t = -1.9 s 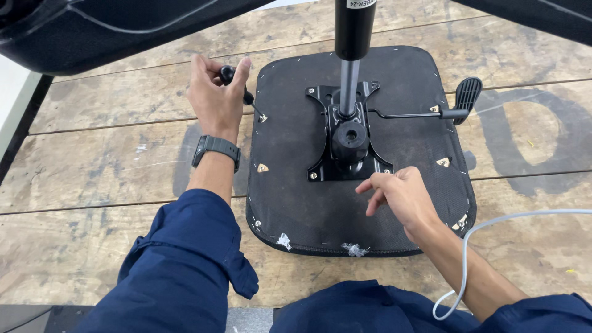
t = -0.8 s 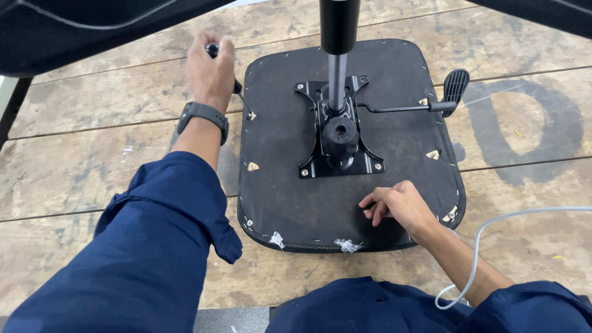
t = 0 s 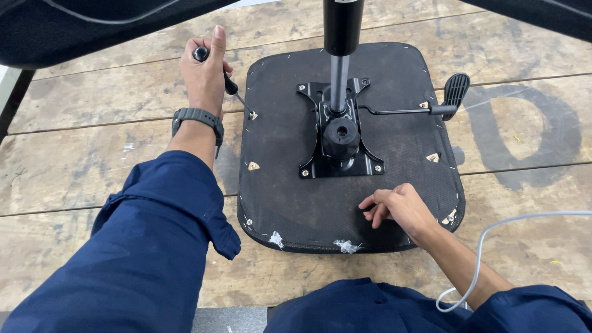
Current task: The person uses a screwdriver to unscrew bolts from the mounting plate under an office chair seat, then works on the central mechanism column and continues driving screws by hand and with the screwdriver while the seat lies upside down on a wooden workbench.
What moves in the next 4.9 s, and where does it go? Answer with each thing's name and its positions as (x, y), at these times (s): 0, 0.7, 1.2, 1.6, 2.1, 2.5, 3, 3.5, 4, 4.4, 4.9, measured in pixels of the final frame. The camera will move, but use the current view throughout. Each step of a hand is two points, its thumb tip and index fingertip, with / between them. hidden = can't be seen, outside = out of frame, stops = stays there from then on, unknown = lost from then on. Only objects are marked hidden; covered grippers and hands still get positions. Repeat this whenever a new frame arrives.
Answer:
black-handled screwdriver: (228, 83) (229, 78) (232, 75) (240, 75) (231, 81) (222, 84) (224, 82) (236, 84) (232, 83) (233, 80) (231, 86)
left hand: (220, 30)/(216, 54) (200, 33)/(218, 46) (206, 28)/(223, 43) (227, 32)/(239, 45) (210, 40)/(222, 48) (189, 43)/(206, 53) (212, 49)/(203, 56) (234, 35)/(233, 58) (208, 32)/(228, 48) (204, 36)/(230, 49) (218, 45)/(209, 65)
right hand: (377, 196)/(365, 210) (385, 200)/(384, 218) (375, 195)/(377, 205) (373, 182)/(399, 200) (376, 179)/(398, 196) (376, 181)/(397, 197) (376, 183)/(399, 195) (376, 185)/(391, 191) stops

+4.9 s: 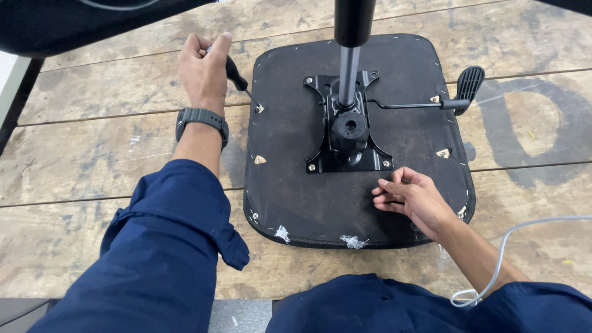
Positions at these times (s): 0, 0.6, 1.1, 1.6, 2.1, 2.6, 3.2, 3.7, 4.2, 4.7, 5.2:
black-handled screwdriver: (237, 78) (229, 80) (234, 70) (247, 66) (246, 67) (259, 60) (253, 55) (240, 76) (244, 75) (244, 82) (232, 75)
left hand: (223, 36)/(215, 57) (197, 24)/(220, 30) (195, 12)/(209, 25) (235, 7)/(231, 22) (242, 23)/(242, 25) (264, 12)/(266, 21) (266, 23)/(254, 34) (238, 16)/(238, 43) (223, 30)/(239, 42) (226, 43)/(238, 54) (194, 37)/(214, 48)

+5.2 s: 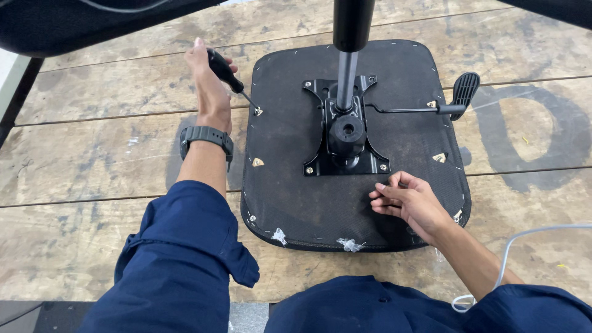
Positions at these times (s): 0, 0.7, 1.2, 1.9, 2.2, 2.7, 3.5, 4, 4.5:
black-handled screwdriver: (232, 80) (246, 85) (245, 85) (250, 79) (250, 76) (246, 81) (256, 72) (245, 85) (237, 85)
left hand: (195, 43)/(215, 54) (236, 43)/(243, 53) (231, 30)/(244, 61) (233, 25)/(250, 54) (232, 32)/(246, 45) (234, 36)/(239, 48) (251, 31)/(258, 44) (241, 40)/(247, 58) (216, 35)/(232, 60)

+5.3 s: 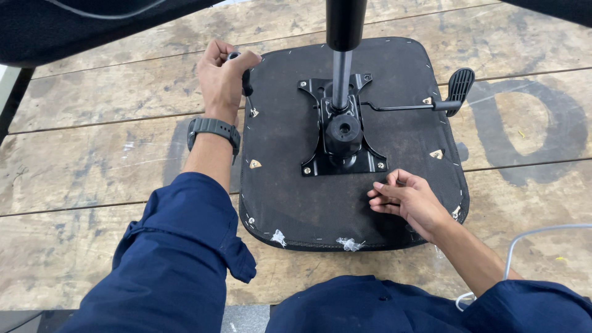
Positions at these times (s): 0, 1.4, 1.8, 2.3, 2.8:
black-handled screwdriver: (246, 84) (236, 67) (236, 71) (238, 75) (240, 79)
left hand: (253, 56)/(234, 59) (248, 42)/(248, 67) (234, 50)/(246, 61) (222, 56)/(236, 64) (254, 62)/(236, 68)

